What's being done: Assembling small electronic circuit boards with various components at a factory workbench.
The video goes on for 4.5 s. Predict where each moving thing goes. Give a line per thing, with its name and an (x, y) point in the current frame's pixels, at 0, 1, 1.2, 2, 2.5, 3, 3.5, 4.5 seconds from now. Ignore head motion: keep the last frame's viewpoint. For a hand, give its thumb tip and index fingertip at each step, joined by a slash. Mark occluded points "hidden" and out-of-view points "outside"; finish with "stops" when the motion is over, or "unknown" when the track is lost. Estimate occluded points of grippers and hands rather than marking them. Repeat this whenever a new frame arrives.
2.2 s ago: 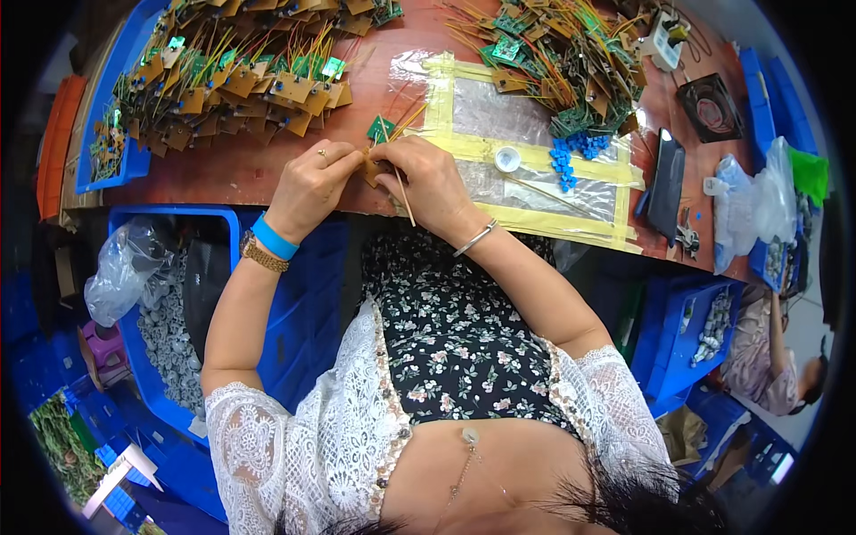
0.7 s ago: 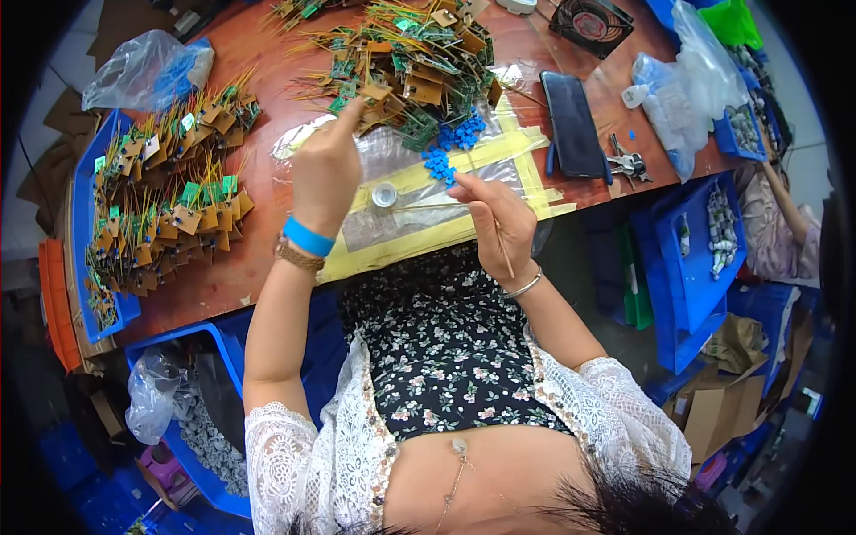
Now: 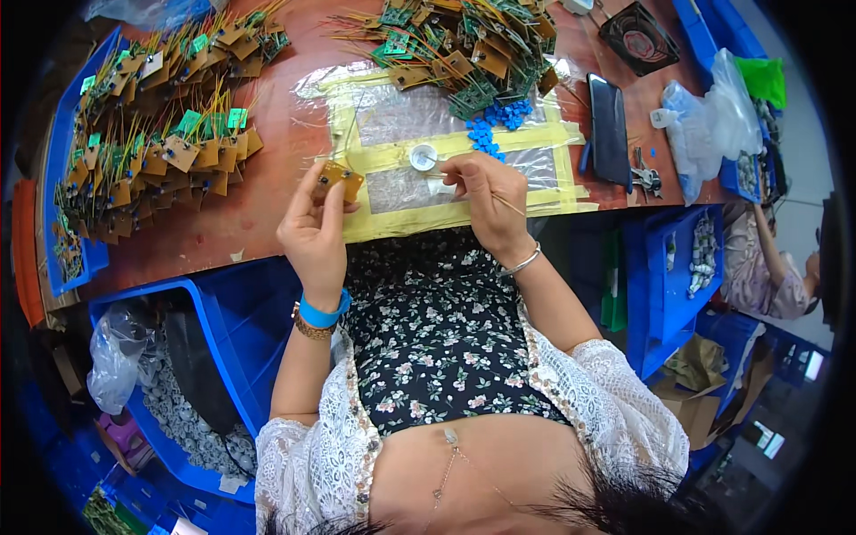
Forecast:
thin wooden stick: (481, 189) (497, 240) (541, 180) (525, 168) (454, 205) (451, 210) (450, 210) (529, 173)
wired brown circuit board: (340, 181) (390, 184) (383, 185) (398, 187) (410, 193) (415, 203) (411, 198) (277, 196)
small blue cap: hidden hidden hidden hidden (404, 196) (407, 196) (405, 197) (264, 199)
left hand: (341, 187)/(330, 159) (393, 202)/(380, 162) (387, 203)/(374, 162) (399, 204)/(387, 168) (411, 208)/(411, 176) (410, 211)/(411, 180) (405, 206)/(410, 181) (443, 130)/(433, 111)
right hand: (468, 161)/(447, 171) (458, 203)/(436, 195) (526, 161)/(515, 152) (503, 156)/(507, 139) (426, 197)/(425, 187) (424, 199)/(422, 190) (423, 202)/(421, 192) (511, 150)/(515, 134)

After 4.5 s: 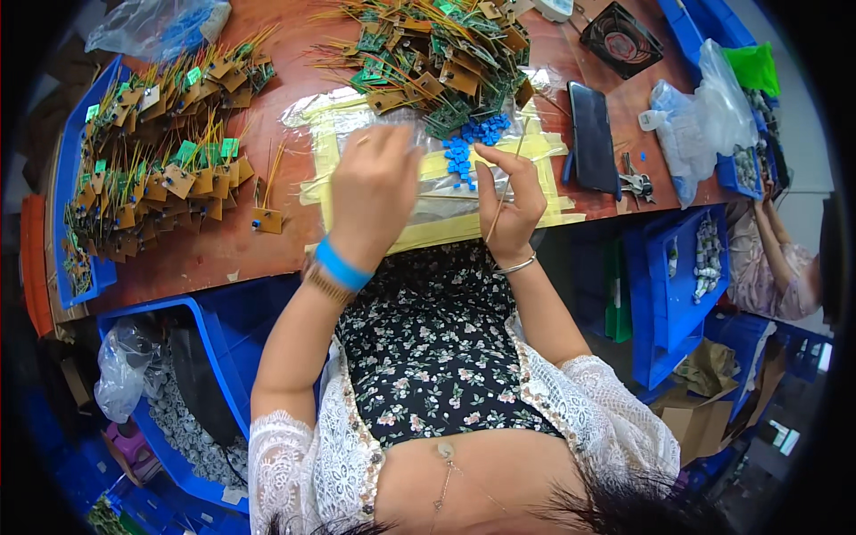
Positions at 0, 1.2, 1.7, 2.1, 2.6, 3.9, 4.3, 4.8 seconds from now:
thin wooden stick: (506, 187) (452, 202) (427, 233) (429, 234) (523, 208) (434, 223) (434, 223) (463, 226)
wired brown circuit board: hidden (338, 218) (367, 204) (376, 205) (372, 204) (394, 225) (397, 223) (322, 216)
small blue cap: hidden hidden hidden hidden hidden (389, 220) (389, 220) (307, 214)
left hand: (418, 152)/(405, 133) (328, 214)/(327, 192) (369, 219)/(356, 184) (378, 221)/(367, 184) (375, 220)/(363, 183) (402, 238)/(393, 198) (404, 234)/(399, 196) (307, 217)/(308, 192)
right hand: (488, 166)/(489, 149) (437, 178)/(423, 187) (430, 212)/(397, 225) (414, 213)/(395, 223) (511, 181)/(488, 173) (407, 222)/(400, 209) (405, 221)/(399, 210) (427, 210)/(422, 195)

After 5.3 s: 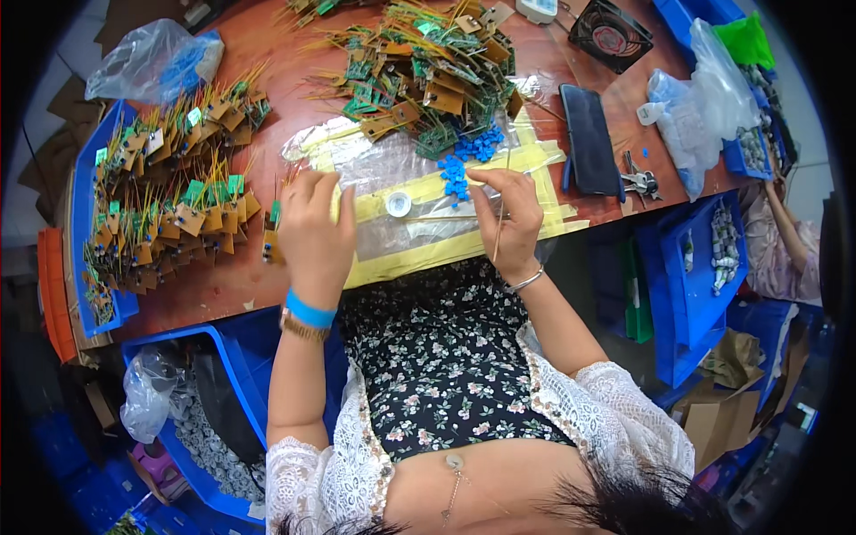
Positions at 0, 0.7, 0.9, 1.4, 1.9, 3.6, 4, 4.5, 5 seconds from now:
thin wooden stick: (503, 203) (472, 208) (477, 213) (462, 231) (449, 233) (493, 211) (421, 242) (425, 245) (417, 253)
wired brown circuit board: hidden (264, 157) (277, 199) (321, 245) (350, 238) (379, 235) (382, 244) (389, 249) (382, 252)
small blue cap: hidden hidden hidden hidden hidden (460, 197) (427, 217) (386, 243) (330, 245)
left hand: (342, 187)/(329, 170) (275, 165)/(266, 145) (264, 196)/(253, 175) (308, 245)/(311, 228) (351, 252)/(334, 222) (375, 250)/(364, 219) (393, 257)/(384, 224) (398, 260)/(392, 227) (375, 249)/(385, 230)
right hand: (480, 189)/(479, 173) (458, 204)/(464, 188) (458, 208)/(465, 183) (466, 212)/(435, 210) (434, 210)/(424, 220) (467, 200)/(469, 190) (399, 243)/(391, 234) (404, 243)/(393, 235) (394, 248)/(386, 240)

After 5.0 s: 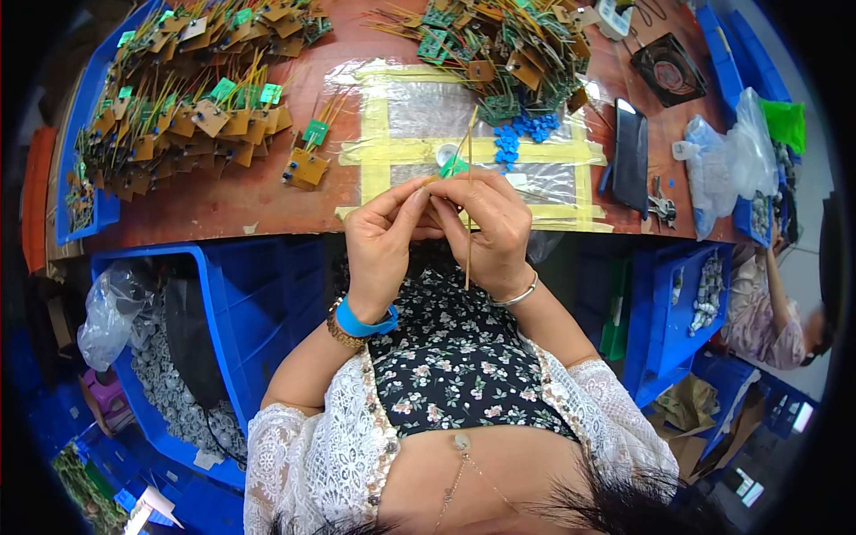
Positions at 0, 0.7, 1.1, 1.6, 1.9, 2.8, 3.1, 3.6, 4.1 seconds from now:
thin wooden stick: (469, 207) (537, 187) (540, 190) (540, 197) (538, 204) (501, 194) (506, 207) (459, 210) (467, 226)
wired brown circuit board: (431, 198) (308, 168) stops
wired brown circuit board: hidden hidden hidden (487, 67) (437, 96) (377, 156) (384, 173) (407, 178) (411, 177)
small blue cap: (371, 177) (294, 166) hidden hidden hidden hidden hidden hidden hidden
left hand: (423, 193)/(435, 178) (304, 177)/(297, 154) (494, 129)/(498, 107) (427, 101)/(453, 69) (443, 118)/(440, 87) (370, 164)/(363, 134) (376, 173)/(373, 150) (401, 186)/(398, 161) (407, 193)/(401, 159)
right hand: (443, 197)/(443, 186) (517, 173)/(523, 156) (519, 174)/(527, 162) (524, 178)/(527, 165) (527, 182)/(519, 167) (496, 169)/(474, 177) (501, 173)/(472, 182) (469, 195)/(427, 199) (438, 203)/(430, 203)

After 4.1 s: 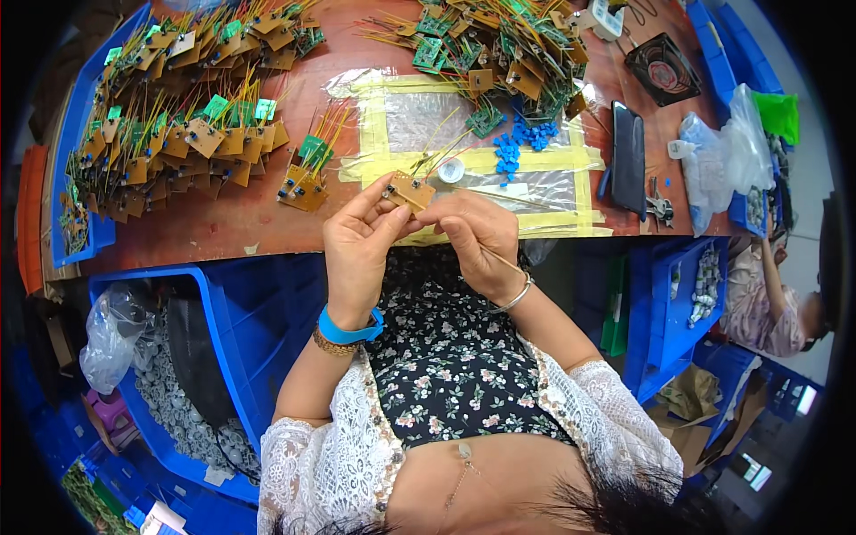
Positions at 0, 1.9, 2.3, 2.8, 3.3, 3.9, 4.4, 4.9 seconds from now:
thin wooden stick: (468, 239) (482, 211) (477, 213) (501, 216) (532, 200) (535, 206) (543, 223) (500, 203)
wired brown circuit board: (409, 191) (440, 212) (436, 211) (347, 184) (319, 183) (289, 182) stops
wired brown circuit board: hidden hidden hidden hidden (484, 79) (470, 81) (389, 134) (369, 192)
small blue cap: hidden (435, 202) (429, 203) hidden hidden (275, 186) stops
left hand: (406, 207)/(397, 172) (441, 221)/(441, 185) (429, 208)/(440, 186) (331, 186)/(330, 161) (367, 162)/(360, 134) (470, 121)/(473, 112) (398, 139)/(395, 103) (351, 188)/(349, 167)
right hand: (439, 218)/(429, 217) (453, 206)/(450, 189) (449, 204)/(445, 189) (468, 204)/(467, 189) (512, 180)/(514, 165) (515, 185)/(516, 174) (542, 195)/(526, 166) (492, 175)/(473, 187)

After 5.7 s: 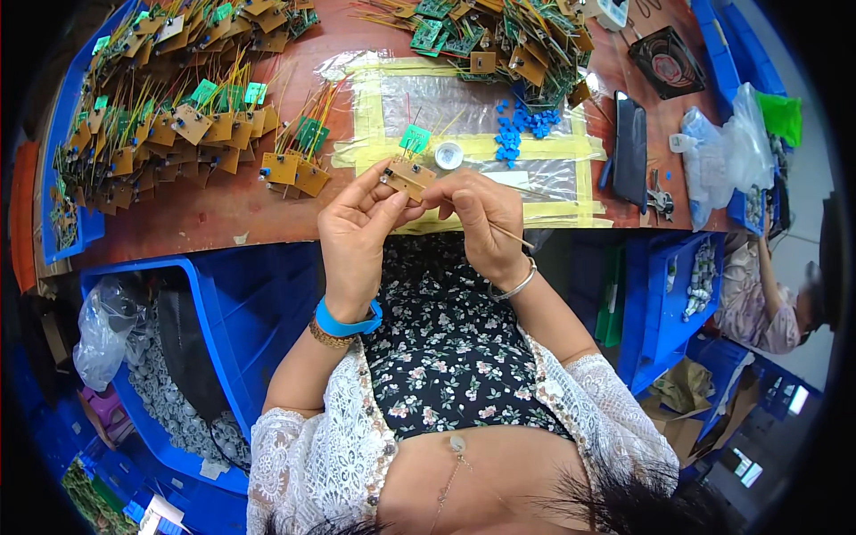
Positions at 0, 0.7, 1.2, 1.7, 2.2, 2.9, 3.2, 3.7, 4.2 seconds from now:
thin wooden stick: (465, 210) (510, 115) (517, 138) (509, 155) (458, 204) (457, 205) (458, 208) (472, 210) (515, 194)
wired brown circuit board: (408, 178) (404, 177) (405, 177) (409, 186) (415, 200) (417, 205) (415, 207) (369, 182) hidden
left hand: (404, 194)/(395, 157) (397, 192)/(389, 155) (398, 191)/(390, 156) (404, 199)/(394, 163) (413, 204)/(410, 169) (412, 205)/(413, 174) (402, 197)/(413, 174) (344, 177)/(350, 155) (336, 145)/(331, 121)
right hand: (460, 194)/(430, 198) (515, 135)/(499, 112) (508, 141)/(497, 124) (485, 152)/(481, 142) (427, 191)/(420, 171) (427, 192)/(421, 176) (425, 194)/(421, 177) (430, 193)/(433, 170) (490, 173)/(501, 156)

